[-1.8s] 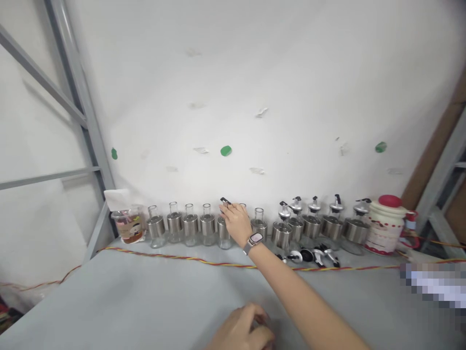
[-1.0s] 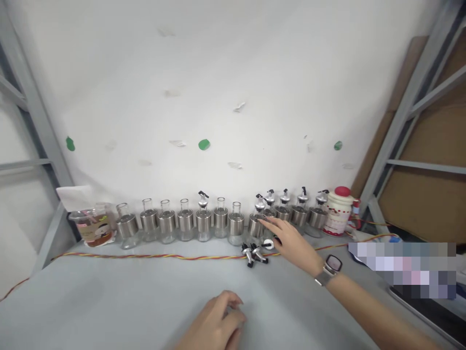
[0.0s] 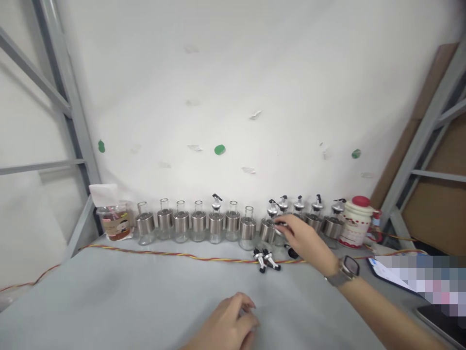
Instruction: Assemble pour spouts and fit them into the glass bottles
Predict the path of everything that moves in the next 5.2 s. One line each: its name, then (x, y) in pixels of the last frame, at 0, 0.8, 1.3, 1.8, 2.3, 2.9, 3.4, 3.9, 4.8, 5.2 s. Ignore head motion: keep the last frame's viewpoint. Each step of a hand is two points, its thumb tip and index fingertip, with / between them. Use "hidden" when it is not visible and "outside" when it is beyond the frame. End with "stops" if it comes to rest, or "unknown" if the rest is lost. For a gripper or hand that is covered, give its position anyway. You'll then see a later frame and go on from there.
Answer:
black and silver pour spout: (280, 227) (250, 203) stops
black and silver pour spout: (271, 261) (271, 261) (271, 261) (271, 261) (271, 257) (264, 245) (233, 197) stops
left hand: (245, 332)/(260, 326) (237, 317)/(251, 312) (238, 319)/(253, 314) (238, 319)/(253, 314) (240, 324)/(256, 319) (239, 324)/(254, 319) (242, 323)/(254, 319) (242, 322)/(253, 318) stops
right hand: (278, 226)/(274, 223) (246, 203)/(241, 197) (244, 213)/(242, 201) (246, 213)/(241, 203) (275, 258)/(275, 256) (267, 240)/(265, 243) (235, 192)/(235, 194) (235, 194)/(236, 191) (230, 209)/(227, 194) (231, 210)/(228, 201)

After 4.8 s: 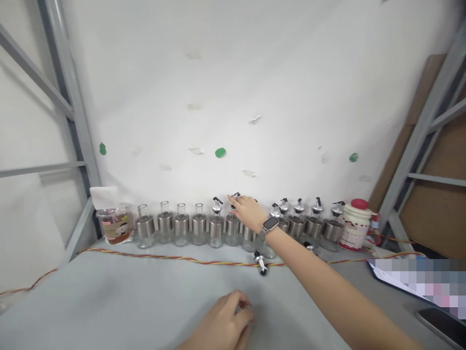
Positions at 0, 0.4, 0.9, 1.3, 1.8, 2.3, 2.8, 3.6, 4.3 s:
black and silver pour spout: (261, 262) (261, 262) (261, 262) (261, 262) (261, 262) (261, 262) (252, 295) (248, 299) (249, 301)
black and silver pour spout: (294, 254) (294, 254) (294, 254) (298, 255) (284, 252) (250, 257) (239, 257) (200, 197) (197, 201)
left hand: (243, 326)/(258, 320) (242, 327)/(257, 320) (239, 323)/(254, 319) (242, 327)/(257, 323) (239, 328)/(256, 325) (243, 330)/(260, 322) (241, 325)/(254, 311) (243, 323)/(249, 300) (244, 324)/(251, 302)
right hand: (231, 211)/(228, 197) (232, 213)/(229, 203) (244, 219)/(237, 209) (319, 254)/(295, 247) (293, 251)/(283, 250) (272, 269)/(257, 259) (248, 258)/(235, 256) (195, 196)/(197, 193) (196, 203)/(195, 202)

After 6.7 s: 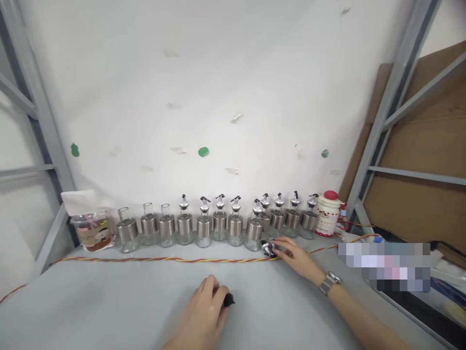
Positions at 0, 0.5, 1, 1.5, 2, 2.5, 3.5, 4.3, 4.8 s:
black and silver pour spout: (269, 249) (265, 244) (173, 196) (164, 199) (163, 202) stops
black and silver pour spout: (289, 242) (289, 242) (289, 242) (289, 242) (289, 242) (289, 242) hidden (231, 285) (144, 214)
left hand: (219, 307)/(229, 300) (221, 307)/(229, 301) (227, 311)/(228, 302) (231, 306)/(232, 301) (231, 306)/(231, 303) (231, 307)/(232, 300) (222, 310)/(230, 298) (226, 298)/(230, 288) (155, 227)/(159, 219)
right hand: (278, 250)/(271, 243) (266, 244)/(261, 241) (170, 194)/(171, 193) (162, 198)/(166, 194) (162, 208)/(158, 203) (161, 213)/(158, 206) unknown

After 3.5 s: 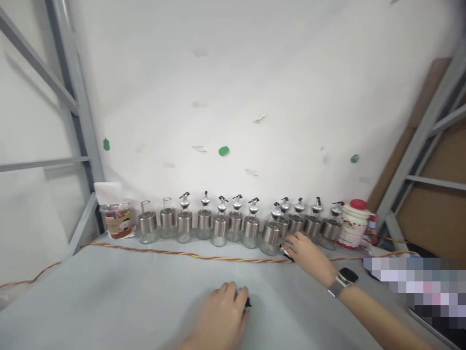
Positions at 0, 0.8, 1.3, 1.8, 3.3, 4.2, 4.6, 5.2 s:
black and silver pour spout: hidden (249, 286) (170, 208) (133, 191) (145, 199) (147, 200) (150, 199) (145, 201)
left hand: (241, 311)/(248, 299) (247, 299)/(250, 290) (180, 221)/(182, 213) (152, 201)/(144, 187) (156, 206)/(153, 200) (155, 207)/(153, 202) (159, 205)/(158, 200) (274, 342)/(253, 291)

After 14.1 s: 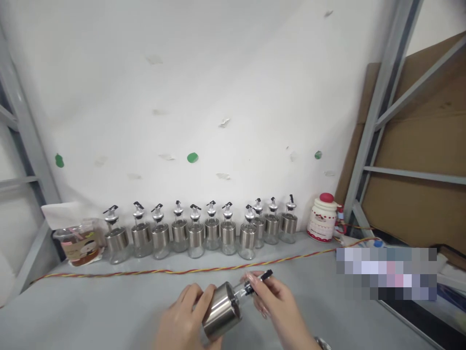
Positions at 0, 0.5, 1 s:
glass bottle with steel sleeve: (221, 310) (236, 334) (237, 328)
right hand: (249, 276)/(247, 283) (257, 280)/(254, 287) (258, 269)/(253, 281)

